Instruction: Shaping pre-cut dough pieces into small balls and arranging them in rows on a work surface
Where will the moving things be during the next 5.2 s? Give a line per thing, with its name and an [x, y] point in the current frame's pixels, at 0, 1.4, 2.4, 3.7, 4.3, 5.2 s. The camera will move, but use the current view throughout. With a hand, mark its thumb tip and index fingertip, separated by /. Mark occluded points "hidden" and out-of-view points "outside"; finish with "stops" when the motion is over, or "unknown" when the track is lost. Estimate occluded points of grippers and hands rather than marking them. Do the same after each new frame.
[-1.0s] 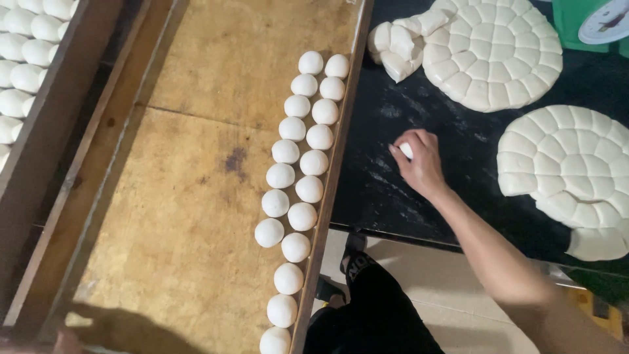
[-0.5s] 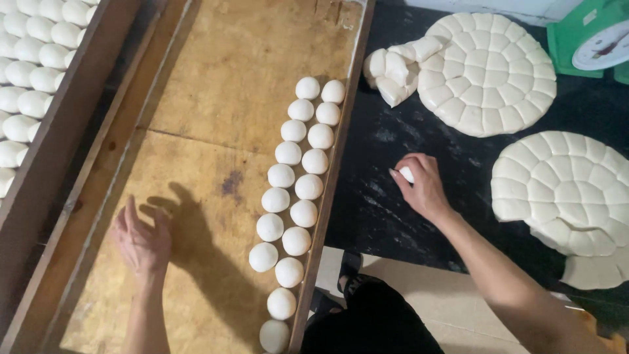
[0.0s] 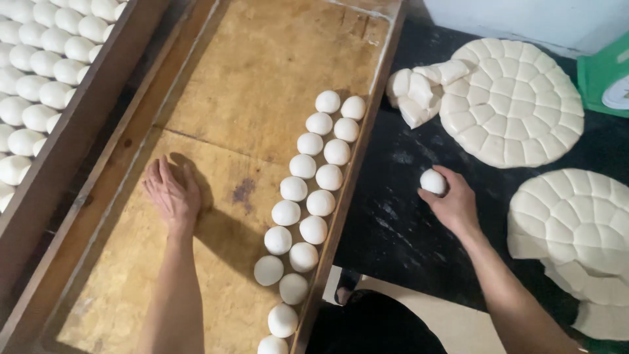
white dough ball: [432, 181] [298, 96] stops
white dough piece: [422, 90] [434, 117] [448, 220] [438, 209] [456, 216] [457, 208]
white dough piece: [401, 84] [410, 95] [425, 193] [394, 168] stops
left hand: [188, 167]/[165, 156] [184, 169]/[162, 159] [408, 198]/[431, 182] [169, 177]/[168, 165] stops
right hand: [420, 193]/[436, 168] [430, 122]/[427, 112] [433, 231]/[437, 206] [422, 204]/[425, 203] [439, 209]/[450, 207] [440, 202]/[450, 200]

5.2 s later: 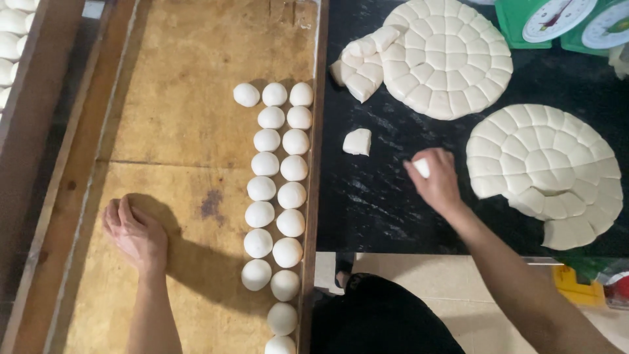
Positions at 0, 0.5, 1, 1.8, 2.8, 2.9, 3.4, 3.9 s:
white dough piece: [422, 167] [440, 146] [402, 148] [217, 93] stops
white dough piece: [357, 142] [357, 142] [357, 142] [357, 142] [363, 165] [374, 189] [373, 180] [375, 174]
right hand: [406, 166]/[415, 161] [427, 139]/[437, 139] [393, 160]/[404, 135] [269, 70]/[267, 52] [338, 166]/[352, 161] [362, 189]/[363, 184] [360, 180]/[361, 177] [362, 176]/[365, 168]

